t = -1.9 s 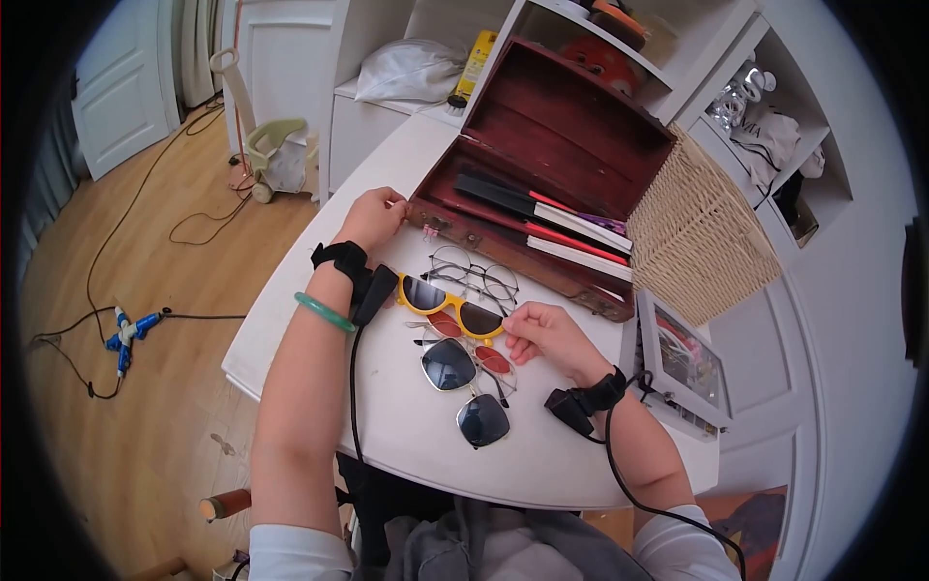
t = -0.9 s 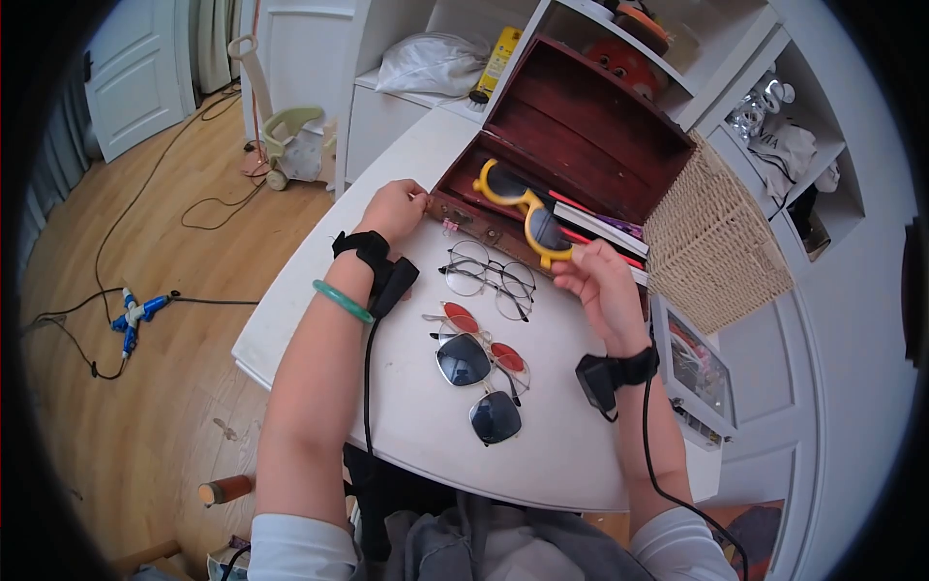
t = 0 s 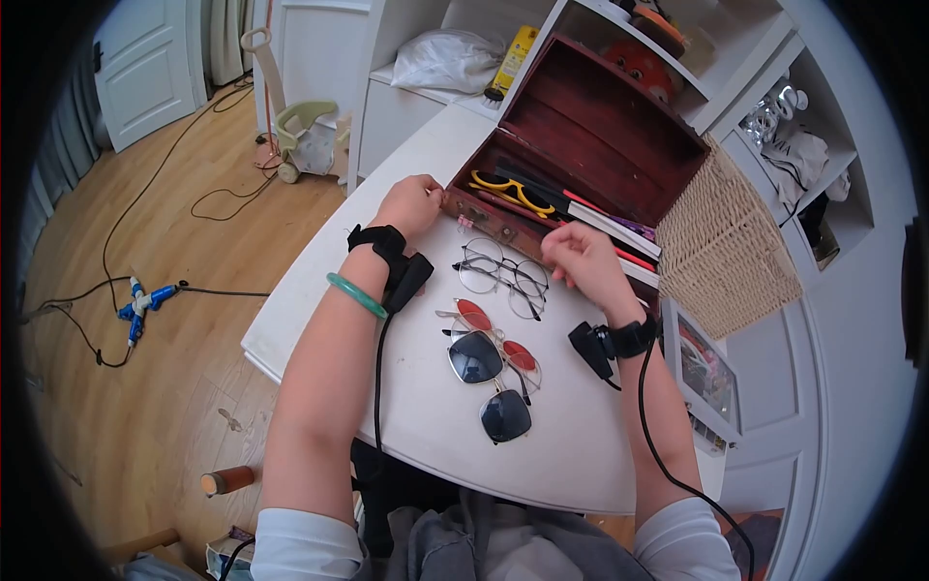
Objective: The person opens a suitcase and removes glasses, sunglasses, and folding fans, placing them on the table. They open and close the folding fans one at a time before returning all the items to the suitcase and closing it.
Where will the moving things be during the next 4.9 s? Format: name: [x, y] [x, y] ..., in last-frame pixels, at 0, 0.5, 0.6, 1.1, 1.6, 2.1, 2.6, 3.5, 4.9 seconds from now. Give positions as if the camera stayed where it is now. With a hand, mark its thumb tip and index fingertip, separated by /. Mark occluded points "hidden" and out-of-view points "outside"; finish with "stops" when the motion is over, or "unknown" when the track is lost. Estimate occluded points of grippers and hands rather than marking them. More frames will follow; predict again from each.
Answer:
silver-rimmed clear glasses: [502, 288] [502, 288] [501, 287] [492, 289] [491, 288] [491, 287] [505, 268] [504, 205] [505, 205]
dark-rimmed round glasses: [508, 264] [508, 264] [508, 264] [508, 264] [508, 264] [508, 264] [508, 264] [508, 264] [480, 252]
right hand: [549, 247]/[547, 248] [544, 301]/[551, 297] [544, 304]/[553, 301] [535, 308]/[541, 306] [528, 313]/[542, 311] [522, 312]/[543, 305] [548, 299]/[556, 300] [553, 243]/[552, 245] [506, 283]/[523, 288]

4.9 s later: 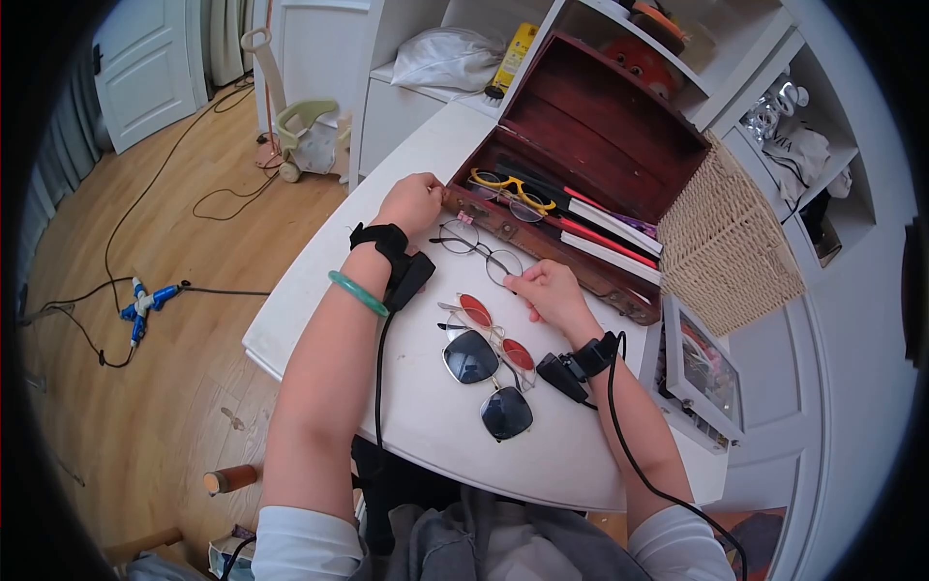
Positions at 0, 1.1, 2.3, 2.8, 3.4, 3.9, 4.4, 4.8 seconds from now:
dark-rimmed round glasses: [480, 248] [540, 187] [502, 196] stops
red oval sunglasses: [496, 331] [496, 331] [496, 331] [491, 319] [508, 300] [559, 218] [539, 168] [519, 172]
right hand: [506, 279]/[524, 284] [573, 222]/[575, 223] [539, 377]/[542, 368] [531, 358]/[538, 351] [558, 326]/[563, 324] [609, 247]/[613, 248] [574, 179]/[575, 180] [572, 201]/[571, 197]

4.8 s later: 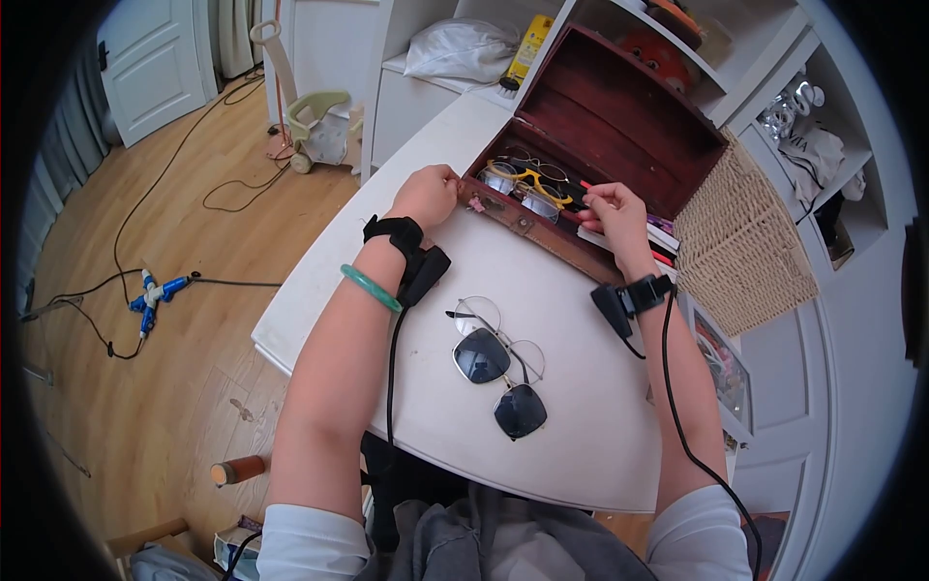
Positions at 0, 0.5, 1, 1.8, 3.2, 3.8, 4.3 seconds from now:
thin pale-rimmed round glasses: [502, 337] [502, 337] [500, 325] [495, 317] [556, 153] [538, 156] [538, 156]
right hand: [590, 196]/[589, 191] [559, 350]/[567, 348] [548, 362]/[560, 349] [532, 350]/[544, 349] [592, 172]/[591, 172] [564, 263]/[563, 261] [540, 418]/[557, 413]

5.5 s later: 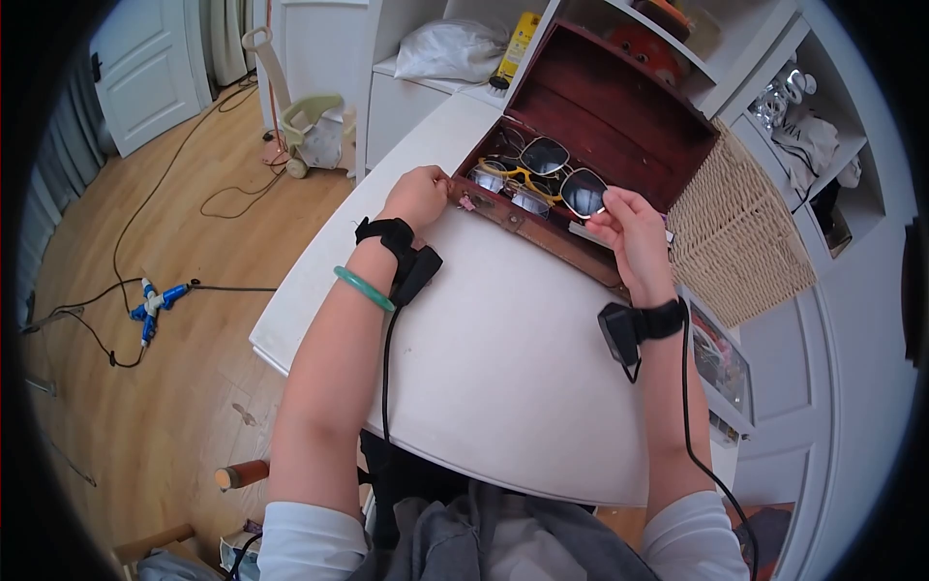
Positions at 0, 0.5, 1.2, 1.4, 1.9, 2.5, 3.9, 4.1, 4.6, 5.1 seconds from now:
dark square sunglasses: [565, 173] [522, 159] [522, 159] [522, 159] [522, 159] [522, 159] [522, 159] [522, 159] [522, 159] hidden
reddish-brown vintage suitcase: [582, 170] [582, 170] [582, 170] [582, 170] [582, 170] [582, 170] [580, 172] [586, 170] [591, 174] [588, 195]
right hand: [611, 194]/[603, 192] [589, 177]/[587, 176] [661, 164]/[671, 164] [657, 197]/[673, 199] [639, 201]/[650, 207] [649, 220]/[663, 221] [711, 127]/[708, 122] [723, 128]/[719, 125] [723, 202]/[724, 190] [673, 270]/[676, 263]

